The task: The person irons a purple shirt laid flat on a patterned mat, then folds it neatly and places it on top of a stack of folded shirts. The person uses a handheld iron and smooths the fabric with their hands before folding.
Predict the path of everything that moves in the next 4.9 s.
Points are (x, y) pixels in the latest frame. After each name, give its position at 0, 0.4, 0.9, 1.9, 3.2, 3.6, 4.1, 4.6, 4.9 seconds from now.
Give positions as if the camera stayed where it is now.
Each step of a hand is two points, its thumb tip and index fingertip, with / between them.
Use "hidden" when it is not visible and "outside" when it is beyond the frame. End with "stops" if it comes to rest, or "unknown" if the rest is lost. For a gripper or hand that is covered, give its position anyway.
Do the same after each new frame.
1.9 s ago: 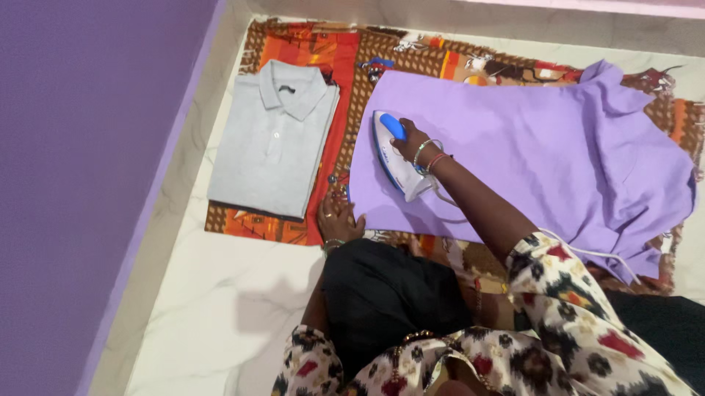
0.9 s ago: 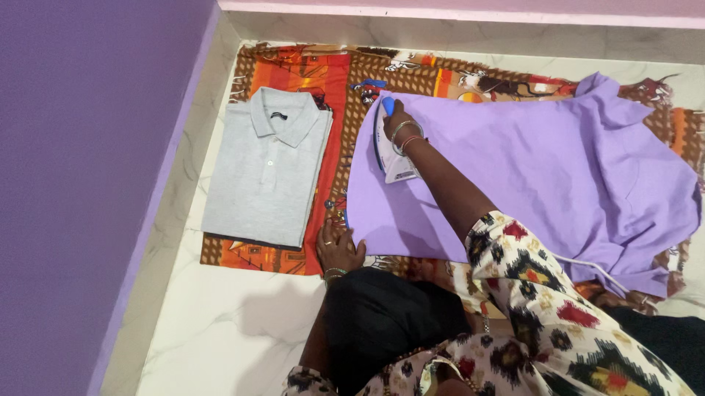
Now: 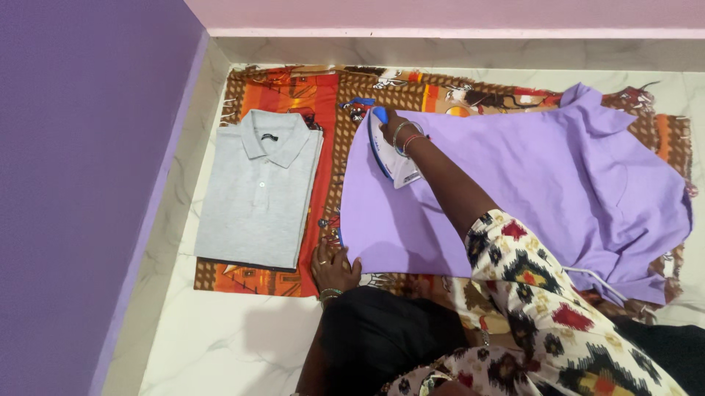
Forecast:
blue and white iron: (392, 148) (399, 160) (401, 158) (408, 143) (440, 147) (451, 158) (460, 155) (477, 152) (485, 166)
right hand: (380, 125)/(388, 106) (390, 138)/(395, 118) (390, 138)/(393, 121) (397, 123)/(402, 109) (434, 123)/(443, 110) (448, 138)/(457, 120) (458, 132)/(469, 118) (476, 130)/(488, 119) (484, 142)/(497, 129)

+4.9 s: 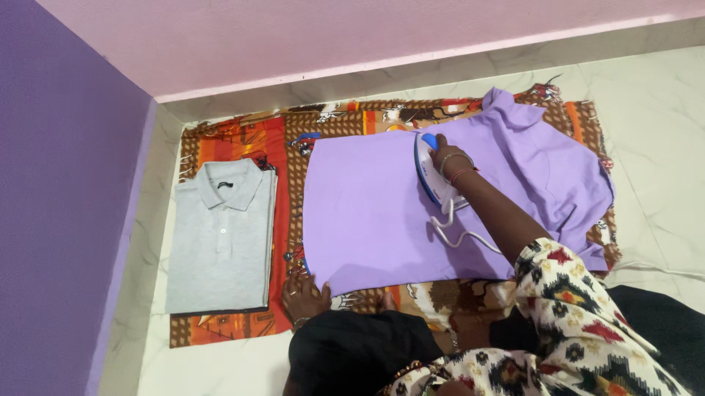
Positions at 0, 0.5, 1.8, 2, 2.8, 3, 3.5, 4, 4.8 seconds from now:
blue and white iron: (435, 173) (440, 168) (459, 169) (467, 164) (482, 161) (488, 165) (492, 167) (487, 171) (479, 194)
left hand: (325, 284)/(311, 275) (322, 285)/(307, 275) (405, 191)/(386, 171) stops
right hand: (430, 152)/(439, 138) (436, 147)/(445, 135) (452, 151)/(461, 133) (459, 141)/(471, 122) (477, 143)/(488, 121) (483, 146)/(492, 123) (488, 150)/(499, 127) (491, 167)/(497, 148) (489, 194)/(475, 175)

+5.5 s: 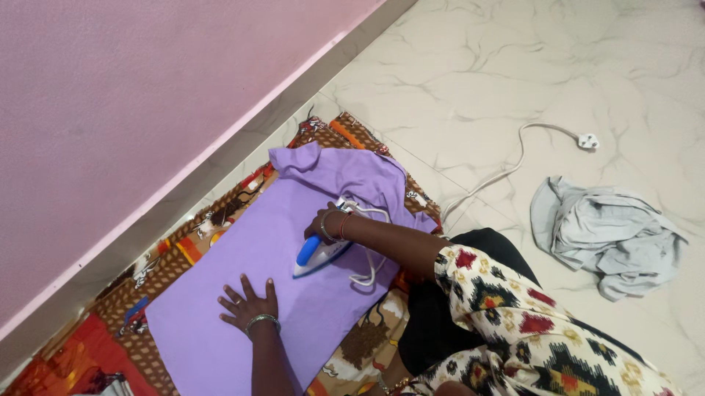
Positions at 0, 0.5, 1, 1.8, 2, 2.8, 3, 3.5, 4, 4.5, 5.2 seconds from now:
blue and white iron: (324, 244) (320, 245) (316, 262) (306, 266) (303, 261) (301, 231) (309, 236) (296, 228) (290, 221) (305, 246) (306, 243)
right hand: (328, 242)/(307, 240) (324, 248)/(307, 242) (322, 263)/(298, 263) (317, 263)/(299, 255) (318, 256)/(301, 247) (292, 232)/(295, 215) (296, 232)/(297, 217) (285, 213)/(290, 202) (278, 212)/(286, 199) (291, 235)/(289, 221) (324, 141)/(323, 129)

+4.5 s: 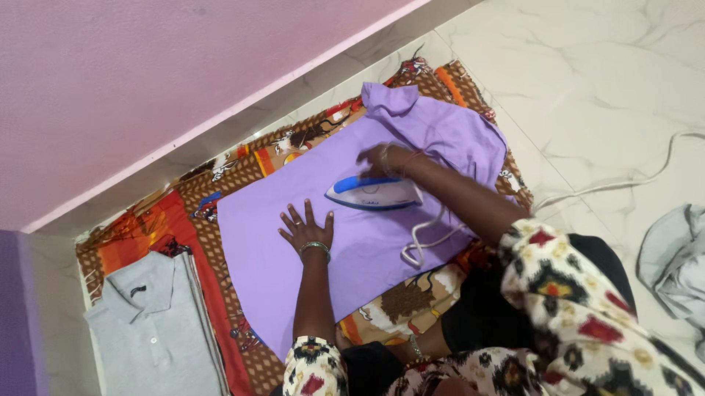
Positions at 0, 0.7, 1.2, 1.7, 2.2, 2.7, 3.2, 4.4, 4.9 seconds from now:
blue and white iron: (374, 192) (377, 190) (377, 190) (377, 190) (377, 190) (377, 190) (377, 190) (421, 92) (416, 89)
right hand: (363, 179)/(362, 165) (419, 93)/(422, 80) (387, 102)/(391, 100) (371, 47)/(372, 38) (440, 91)/(454, 91) (473, 108)/(481, 107) (473, 100)/(486, 98) (436, 82)/(422, 74) (420, 84)/(412, 66)

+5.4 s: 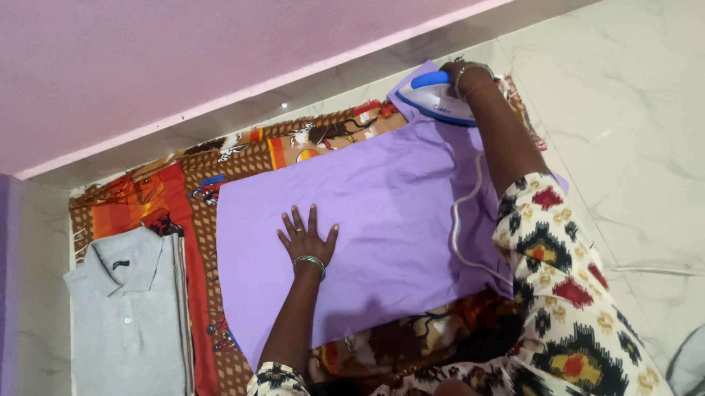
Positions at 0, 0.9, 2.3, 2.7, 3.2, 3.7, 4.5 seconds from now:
blue and white iron: (442, 97) (498, 84) (627, 95) (637, 112) (675, 123) (669, 127) (669, 127)
purple shirt: (381, 221) (381, 221) (381, 221) (381, 221) (381, 221) (381, 221) (411, 253)
left hand: (336, 227)/(310, 206) (335, 227)/(310, 204) (332, 228)/(307, 207) (331, 227)/(306, 206) (332, 228)/(307, 205) (328, 225)/(302, 203) (328, 344)/(315, 319)
right hand: (450, 88)/(442, 70) (515, 85)/(510, 58) (664, 103)/(680, 85) (647, 124)/(676, 112) (663, 148)/(690, 139) (654, 161)/(697, 155) (540, 270)/(522, 265)

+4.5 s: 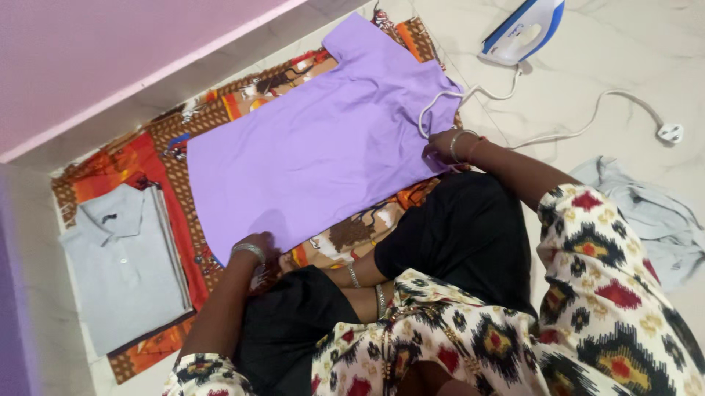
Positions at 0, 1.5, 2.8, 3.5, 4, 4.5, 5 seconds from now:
purple shirt: (324, 145) (322, 154) (295, 101) (278, 97) (289, 123) (284, 120) (279, 119)
left hand: (281, 252)/(269, 238) (230, 253)/(218, 258) (143, 134)/(150, 140) (175, 203)/(165, 207) (191, 213)/(187, 219) (293, 196)/(292, 189) (370, 152)/(366, 153)
right hand: (437, 156)/(426, 157) (442, 146)/(450, 149) (397, 23)/(399, 28) (416, 81)/(403, 79) (422, 113)/(422, 98) (391, 146)/(397, 133) (398, 143)/(415, 154)

